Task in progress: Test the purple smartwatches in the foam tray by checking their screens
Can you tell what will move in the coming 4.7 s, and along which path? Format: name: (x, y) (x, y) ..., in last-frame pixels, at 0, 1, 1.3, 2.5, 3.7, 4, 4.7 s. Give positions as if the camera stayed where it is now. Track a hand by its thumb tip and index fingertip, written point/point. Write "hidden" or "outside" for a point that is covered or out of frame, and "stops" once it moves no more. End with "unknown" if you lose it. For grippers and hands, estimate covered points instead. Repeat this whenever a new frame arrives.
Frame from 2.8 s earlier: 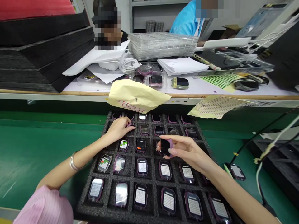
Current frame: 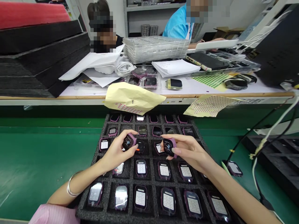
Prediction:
black foam tray: (152, 160) (152, 160) (152, 160) (152, 160) (149, 181) stops
purple smartwatch: (169, 146) (162, 151) (163, 151) (192, 149) (197, 170) stops
purple smartwatch: (129, 142) (139, 149) (139, 149) (128, 128) (121, 142) stops
purple smartwatch: (143, 131) (143, 131) (143, 131) (143, 131) (143, 131) (141, 143) (141, 135)
purple smartwatch: (188, 132) (188, 132) (188, 132) (188, 132) (188, 132) (194, 150) (184, 146)
left hand: (135, 145)/(136, 135) (139, 151)/(144, 143) (140, 151)/(144, 143) (135, 134)/(133, 123) (103, 145)/(100, 135) (142, 145)/(138, 144) (145, 130)/(147, 129)
right hand: (173, 149)/(163, 136) (164, 152)/(154, 138) (161, 150)/(154, 139) (192, 155)/(186, 142) (206, 149)/(201, 141) (190, 149)/(189, 147) (181, 137)/(175, 133)

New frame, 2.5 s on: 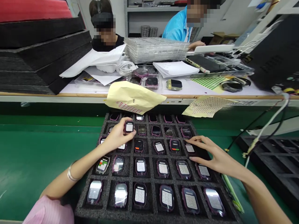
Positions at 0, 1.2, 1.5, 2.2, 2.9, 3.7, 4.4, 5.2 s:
black foam tray: (150, 159) (149, 178) stops
purple smartwatch: (190, 148) (194, 168) (194, 168) (194, 168) hidden hidden hidden hidden
purple smartwatch: (129, 127) (122, 141) stops
purple smartwatch: (142, 131) (142, 131) (141, 142) (142, 133) (139, 143) (139, 148) (138, 147) (137, 145)
purple smartwatch: (186, 133) (186, 133) (192, 149) (185, 143) (164, 152) (166, 151) (168, 150) (170, 149)
left hand: (136, 133)/(133, 122) (104, 143)/(100, 134) (142, 144)/(138, 143) (147, 128)/(148, 127) (145, 147)/(147, 135) (143, 152)/(148, 141) (142, 151)/(147, 139) (142, 150)/(147, 138)
right hand: (191, 154)/(185, 141) (203, 148)/(198, 140) (188, 148)/(187, 146) (181, 135)/(175, 132) (166, 155)/(158, 141) (168, 156)/(163, 142) (169, 153)/(163, 142) (170, 151)/(166, 142)

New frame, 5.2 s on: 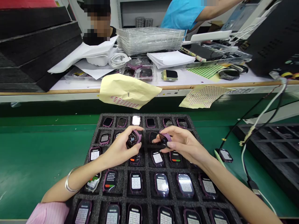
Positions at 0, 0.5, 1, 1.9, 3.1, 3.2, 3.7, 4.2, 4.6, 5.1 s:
purple smartwatch: (165, 139) (165, 141) (162, 140) (159, 140) (164, 145) (164, 145) (166, 144) (165, 143) (166, 143) (163, 144)
right hand: (167, 143)/(163, 134) (168, 143)/(163, 134) (164, 138)/(156, 129) (165, 141)/(155, 128) (167, 150)/(158, 136) (167, 151)/(158, 137) (169, 149)/(160, 136) (167, 149)/(160, 136) (169, 149)/(162, 136) (165, 140)/(157, 135)

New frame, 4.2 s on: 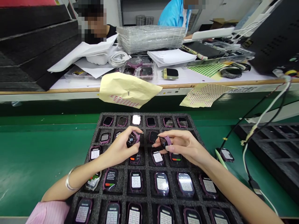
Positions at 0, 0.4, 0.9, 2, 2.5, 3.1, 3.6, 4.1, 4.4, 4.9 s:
purple smartwatch: (133, 139) (131, 138) (138, 139) (140, 142) (140, 139) hidden hidden hidden hidden hidden
purple smartwatch: (165, 142) (166, 142) (163, 143) (166, 144) (190, 138) hidden hidden hidden (191, 137) (191, 137)
purple smartwatch: (153, 136) (153, 136) (153, 136) (153, 136) (153, 136) (155, 135) (149, 129) (142, 134) (141, 136) (139, 139)
purple smartwatch: hidden hidden hidden hidden (168, 138) (170, 135) (172, 130) (165, 136) (162, 137) (162, 138)
left hand: (138, 142)/(142, 132) (137, 141)/(139, 132) (141, 144)/(144, 130) (146, 140)/(147, 134) (145, 146)/(145, 131) (159, 137)/(155, 137) (155, 126)/(152, 127) (150, 136)/(150, 129) (149, 140)/(149, 126) (147, 142)/(148, 127)
right hand: (167, 148)/(160, 135) (169, 148)/(162, 135) (165, 139)/(157, 134) (166, 156)/(156, 129) (187, 142)/(183, 130) (165, 136)/(165, 132) (170, 125)/(168, 124) (164, 128)/(164, 132) (162, 130)/(154, 127) (166, 133)/(158, 127)

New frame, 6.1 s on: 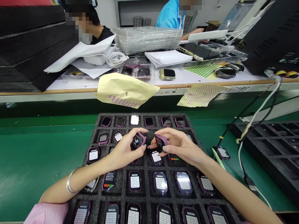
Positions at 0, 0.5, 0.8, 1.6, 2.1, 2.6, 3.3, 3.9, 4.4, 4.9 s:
purple smartwatch: (138, 141) (139, 143) (139, 143) (138, 137) (140, 141) (141, 143) (141, 143) (146, 143) (146, 139) (139, 138)
purple smartwatch: (161, 142) (163, 143) (164, 143) (163, 143) (163, 142) (164, 143) (170, 137) (172, 139) (172, 139) hidden
purple smartwatch: (180, 122) (180, 122) (180, 122) (180, 122) (180, 122) (180, 122) (180, 122) (182, 122) (183, 118) (160, 136)
left hand: (144, 146)/(147, 132) (145, 147)/(149, 134) (144, 147)/(149, 135) (145, 142)/(145, 127) (140, 144)/(145, 133) (143, 145)/(147, 135) (147, 143)/(147, 136) (153, 151)/(152, 134) (155, 145)/(153, 131) (148, 144)/(146, 131)
right hand: (163, 148)/(157, 135) (164, 148)/(157, 136) (164, 147)/(158, 135) (165, 141)/(156, 132) (164, 141)/(154, 129) (162, 143)/(153, 130) (168, 144)/(164, 130) (177, 123)/(178, 117) (180, 116)/(177, 113) (165, 132)/(154, 126)

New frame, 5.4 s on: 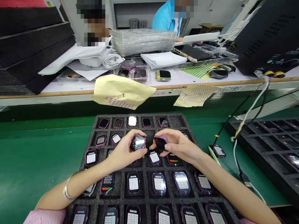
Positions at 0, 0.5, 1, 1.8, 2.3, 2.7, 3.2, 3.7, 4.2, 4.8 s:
purple smartwatch: (138, 142) (136, 145) (135, 145) (134, 144) (130, 144) (137, 138) (138, 140) (139, 142) (138, 142) (148, 135)
purple smartwatch: (161, 142) (159, 144) (162, 144) (163, 144) (167, 143) (160, 142) (161, 140) (163, 142) (163, 143) (180, 123)
left hand: (146, 149)/(145, 136) (141, 151)/(143, 143) (140, 150)/(143, 142) (139, 148)/(142, 140) (136, 146)/(138, 137) (142, 147)/(142, 129) (140, 146)/(144, 132) (143, 146)/(146, 134) (144, 141)/(144, 135) (151, 142)/(153, 127)
right hand: (164, 148)/(155, 135) (165, 148)/(155, 135) (165, 148)/(158, 137) (165, 148)/(160, 137) (169, 148)/(164, 136) (162, 141)/(155, 133) (163, 143)/(154, 130) (161, 143)/(154, 130) (162, 154)/(154, 128) (177, 126)/(176, 117)

